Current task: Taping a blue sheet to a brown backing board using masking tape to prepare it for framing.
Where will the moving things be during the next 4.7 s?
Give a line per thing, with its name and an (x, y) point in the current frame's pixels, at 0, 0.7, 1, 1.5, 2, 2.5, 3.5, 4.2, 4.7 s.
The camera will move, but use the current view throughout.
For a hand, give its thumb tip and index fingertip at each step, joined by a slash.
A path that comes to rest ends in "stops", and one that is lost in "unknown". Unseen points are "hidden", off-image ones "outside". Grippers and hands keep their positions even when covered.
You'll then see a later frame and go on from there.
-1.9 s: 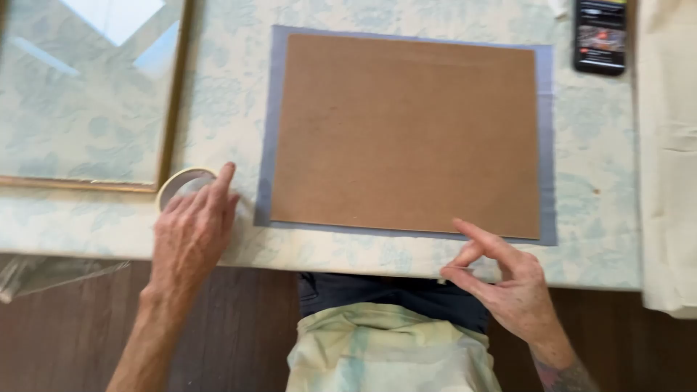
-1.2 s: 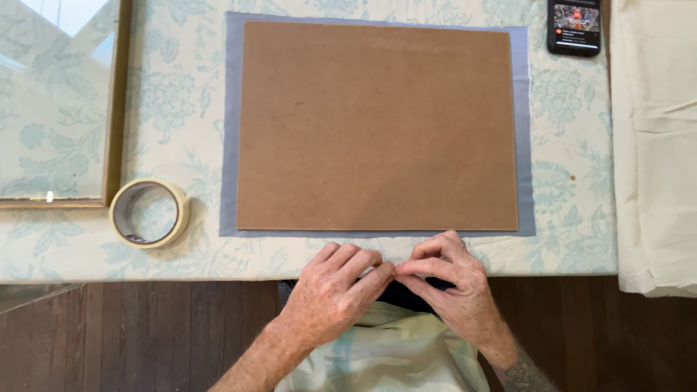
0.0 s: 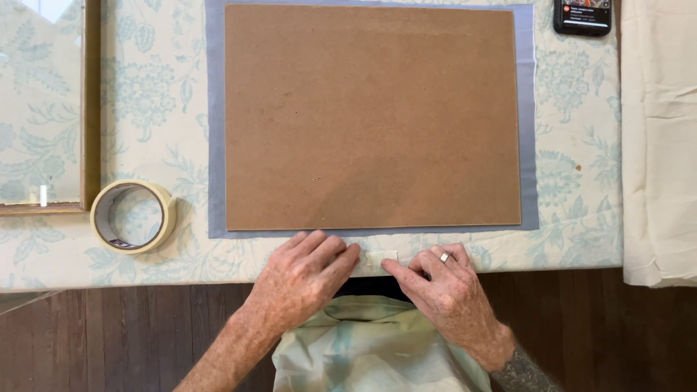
short strip of masking tape: (379, 259) (381, 250) (381, 249) (383, 249) (383, 242) stops
left hand: (355, 254)/(353, 250) (345, 231)/(347, 240) (353, 240)/(346, 245) (353, 233)/(354, 243) (353, 228)/(351, 235) (357, 228)/(350, 237) (369, 245)/(359, 239) (391, 268)/(376, 235) (388, 268)/(375, 235)
right hand: (403, 266)/(385, 262) (402, 259)/(390, 252) (404, 258)/(389, 253) (407, 258)/(392, 253) (407, 242)/(386, 243) (405, 241)/(388, 240) (406, 239)/(386, 237) (402, 247)/(390, 240) (400, 245)/(394, 235)

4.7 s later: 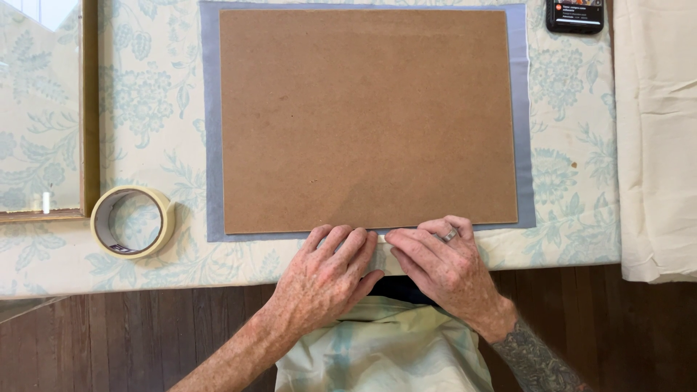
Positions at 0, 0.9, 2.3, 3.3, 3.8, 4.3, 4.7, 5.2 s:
short strip of masking tape: (381, 240) (382, 239) (380, 234) (376, 226) (378, 223) stops
left hand: (384, 268)/(370, 236) (380, 262)/(369, 238) (374, 243)/(366, 241) (364, 231)/(356, 227) (367, 227)/(361, 225) (366, 219)/(360, 219) (368, 216)/(354, 218) (368, 212)/(359, 215)
right hand: (395, 245)/(389, 236) (399, 242)/(394, 235) (390, 232)/(393, 231) (390, 226)/(396, 223) (386, 226)/(393, 219) (389, 223)/(399, 219) stops

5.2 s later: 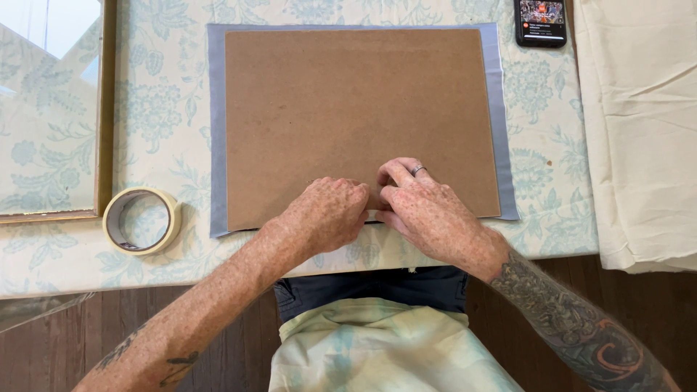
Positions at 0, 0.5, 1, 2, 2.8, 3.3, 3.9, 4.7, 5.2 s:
left hand: (362, 208)/(354, 212) (363, 206)/(354, 210) (369, 217)/(355, 212) (360, 220)/(352, 209) (360, 203)/(341, 197) (353, 221)/(342, 198) (361, 225)/(357, 204) (383, 259)/(369, 201) (382, 261)/(368, 207)
right hand: (384, 216)/(392, 213) (384, 215)/(392, 211) (382, 220)/(394, 214) (380, 219)/(392, 211) (389, 203)/(400, 200) (395, 213)/(403, 200) (412, 195)/(408, 190) (405, 226)/(385, 204) (402, 228)/(386, 214)

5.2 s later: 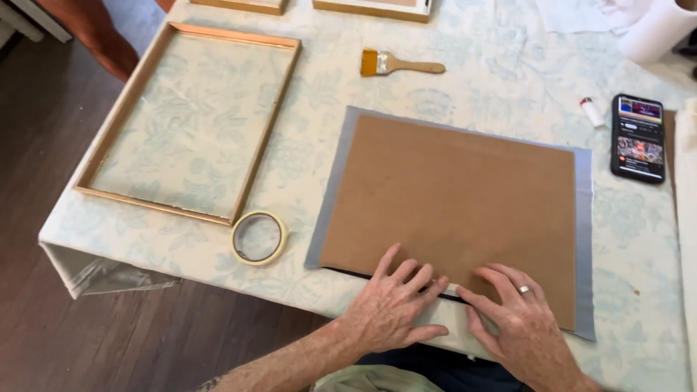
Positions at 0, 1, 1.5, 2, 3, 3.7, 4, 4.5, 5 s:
roll of masking tape: (259, 237) (259, 237) (259, 237) (256, 236) (277, 236) (281, 234) (281, 233) (281, 232) (266, 238)
short strip of masking tape: hidden hidden hidden hidden (312, 231) (314, 230) (312, 229) (311, 228) (296, 235)
left hand: (446, 333)/(444, 278) (340, 305)/(337, 283) (288, 275)/(274, 246) (279, 256)/(277, 224) (308, 237)/(311, 233) (310, 234)/(313, 233) (308, 232)/(310, 232) (310, 230)/(314, 230) (291, 226)/(296, 225)
right hand: (471, 307)/(459, 290) (502, 226)/(495, 205) (373, 225)/(367, 201) (286, 235)/(285, 222) (314, 237)/(311, 226) (314, 234)/(314, 225) (313, 232)/(312, 226) (313, 230)/(310, 226) (302, 239)/(296, 235)

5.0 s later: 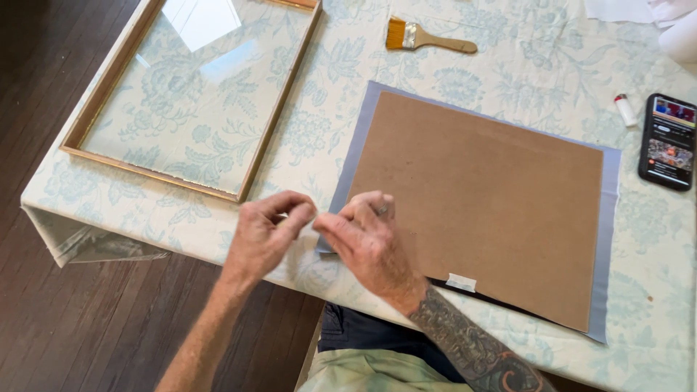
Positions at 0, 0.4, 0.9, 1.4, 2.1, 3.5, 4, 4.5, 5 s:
roll of masking tape: (285, 223) (279, 208) (341, 183) hidden hidden hidden hidden hidden hidden
short strip of masking tape: (317, 221) (390, 212) (501, 180) (527, 125) (500, 110) (513, 108) stops
left hand: (309, 210)/(315, 209) (316, 213)/(321, 181) (491, 186)/(512, 178) (512, 122)/(513, 121) (487, 110)/(484, 111) (488, 124)/(482, 128) (505, 111)/(495, 116) (498, 110)/(489, 113) (498, 108)/(494, 108)
right hand: (322, 226)/(317, 222) (382, 225)/(383, 196) (507, 184)/(508, 168) (537, 157)/(526, 127) (515, 106)/(509, 106) (525, 109)/(522, 108) (522, 111)/(519, 111) (520, 106)/(518, 107) (524, 107)/(523, 110)

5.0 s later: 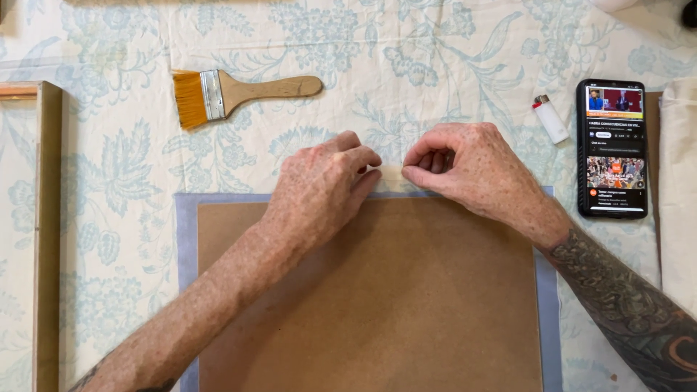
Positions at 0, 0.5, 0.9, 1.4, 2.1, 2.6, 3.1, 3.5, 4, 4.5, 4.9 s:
short strip of masking tape: (392, 173) (395, 175) (388, 177) (388, 173) (389, 189) (385, 186) (388, 177) (386, 178) (386, 186) stops
left hand: (376, 170)/(373, 166) (371, 181)/(356, 191) (354, 207)/(367, 192) (339, 207)/(341, 212) (358, 196)/(347, 200) (354, 205)/(363, 203) (374, 196)/(369, 192) (374, 197)/(368, 194) (375, 195)/(366, 195) stops
right hand: (408, 170)/(408, 174) (412, 171)/(410, 176) (405, 174)/(403, 177) (406, 171)/(405, 175) (405, 196)/(408, 192) (401, 189)/(404, 192) (401, 178)/(407, 171) (399, 181)/(406, 177) (397, 183)/(397, 180) stops

